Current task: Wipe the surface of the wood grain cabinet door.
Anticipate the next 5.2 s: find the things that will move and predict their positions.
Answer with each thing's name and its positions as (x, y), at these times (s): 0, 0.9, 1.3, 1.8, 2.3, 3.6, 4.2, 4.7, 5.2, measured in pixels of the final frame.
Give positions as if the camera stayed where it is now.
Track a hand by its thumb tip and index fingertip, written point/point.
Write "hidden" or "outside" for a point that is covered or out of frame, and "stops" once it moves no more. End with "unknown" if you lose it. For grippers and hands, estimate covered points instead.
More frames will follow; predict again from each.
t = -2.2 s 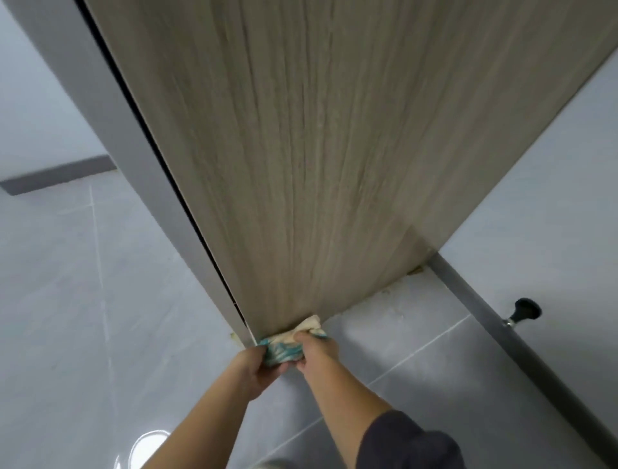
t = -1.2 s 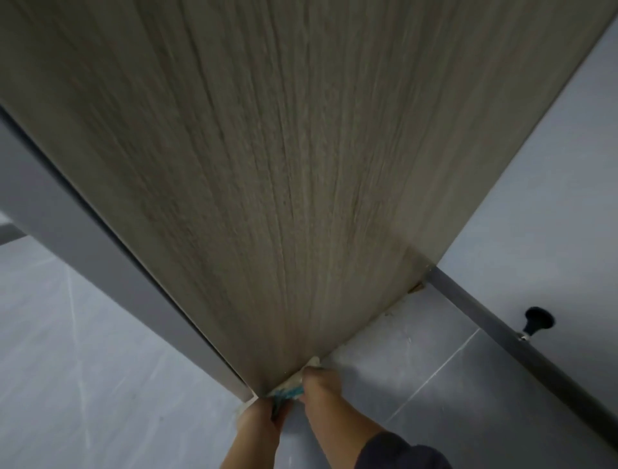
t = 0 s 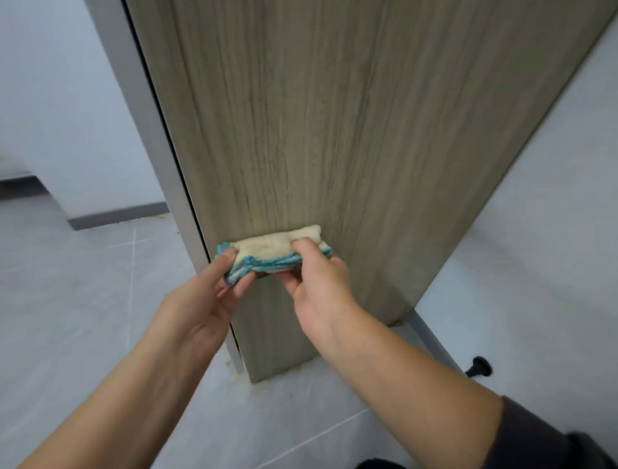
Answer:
cream cloth with teal trim: (273, 252) (304, 364) (305, 358) (310, 322) (338, 243) (339, 347) (360, 279) (387, 250) (369, 334)
left hand: (236, 250)/(244, 254) (292, 370)/(289, 368) (290, 365)/(288, 363) (287, 329)/(294, 329) (303, 249)/(310, 247) (324, 353)/(326, 353) (336, 284)/(345, 285) (357, 257)/(364, 251) (356, 338)/(353, 341)
right hand: (288, 244)/(292, 236) (313, 362)/(316, 363) (313, 351)/(319, 355) (322, 313)/(325, 309) (353, 238)/(359, 232) (347, 340)/(351, 342) (369, 272)/(373, 267) (401, 245)/(406, 237) (377, 329)/(380, 332)

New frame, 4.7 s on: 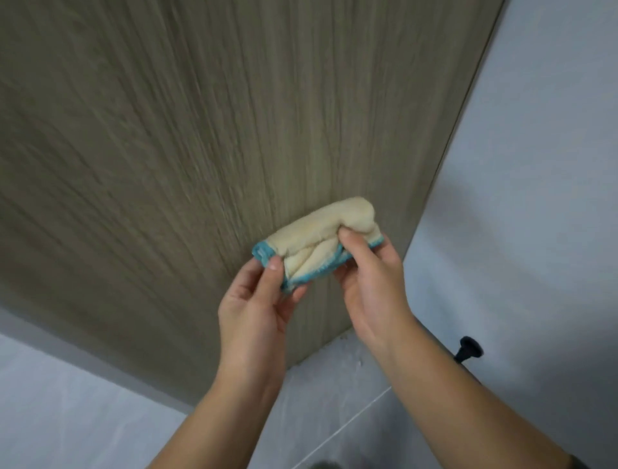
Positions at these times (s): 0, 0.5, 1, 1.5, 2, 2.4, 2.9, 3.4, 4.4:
cream cloth with teal trim: (318, 242) (342, 333) (337, 340) (340, 318) (347, 240) (373, 234) (375, 323) (371, 315) (332, 240)
left hand: (277, 259)/(284, 248) (326, 342)/(326, 344) (320, 348)/(320, 353) (321, 330)/(332, 329) (320, 253)/(329, 253) (339, 250)/(346, 242) (358, 332)/(355, 335) (344, 320)/(351, 324) (293, 247)/(307, 243)
right hand: (336, 231)/(342, 219) (350, 325)/(354, 328) (350, 324)/(351, 334) (351, 310)/(353, 309) (360, 230)/(365, 227) (385, 223)/(389, 213) (388, 315)/(385, 322) (382, 311)/(379, 314) (327, 254)/(336, 231)

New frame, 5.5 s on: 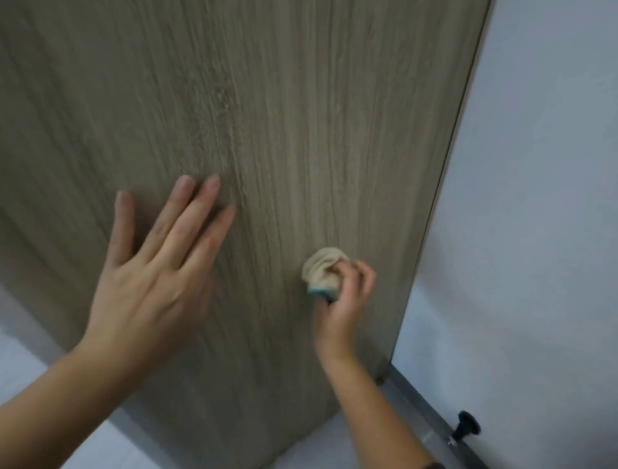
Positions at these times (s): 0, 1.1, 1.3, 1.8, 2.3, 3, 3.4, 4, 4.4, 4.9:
cream cloth with teal trim: (325, 272) (343, 218) (153, 307) (399, 133) hidden hidden hidden hidden hidden hidden
left hand: (201, 251)/(217, 197) (122, 205)/(147, 139) (115, 173)/(138, 106) (104, 82)/outside unknown
right hand: (319, 293)/(325, 269) (328, 235)/(349, 216) (136, 304)/(123, 300) (382, 154)/(407, 134) unknown

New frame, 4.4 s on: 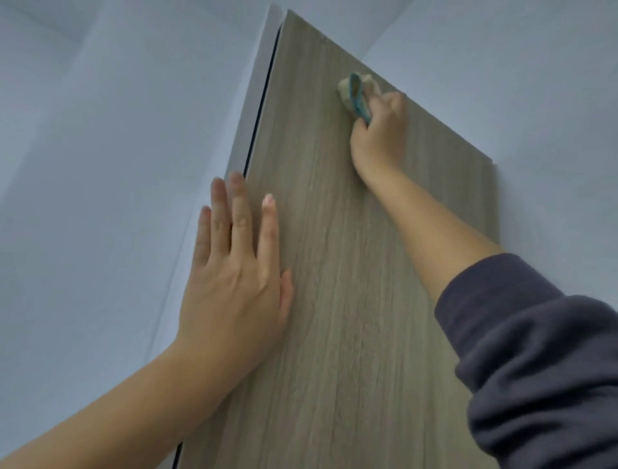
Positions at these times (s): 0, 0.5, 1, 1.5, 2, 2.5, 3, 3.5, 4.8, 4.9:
cream cloth with teal trim: (359, 96) (268, 37) (247, 44) (211, 158) (211, 151) (179, 301) (207, 162) (177, 284) (204, 189) (197, 209)
left hand: (281, 264)/(256, 197) (233, 247)/(218, 172) (159, 275)/(177, 235) (168, 272)/(173, 245) (174, 281)/(180, 257) (176, 283)/(183, 258) (176, 283)/(182, 259) (172, 285)/(182, 261) stops
right hand: (368, 121)/(364, 97) (281, 56)/(272, 16) (243, 60)/(251, 41) (206, 157)/(213, 147) (211, 168)/(213, 148) (178, 303)/(182, 293) (203, 174)/(208, 150) (174, 282)/(183, 277) (201, 192)/(203, 179) (195, 213)/(197, 203)

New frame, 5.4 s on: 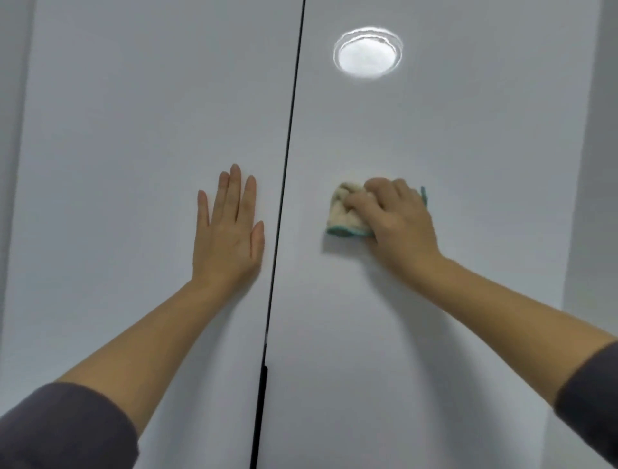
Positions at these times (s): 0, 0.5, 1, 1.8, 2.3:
cream cloth with teal trim: (365, 210) (323, 350) (244, 71) outside hidden
left hand: (256, 221)/(246, 177) (239, 365)/(245, 311) (153, 268)/(162, 220) outside unknown
right hand: (363, 206)/(353, 190) (326, 351)/(308, 342) (250, 80)/(243, 56) outside unknown

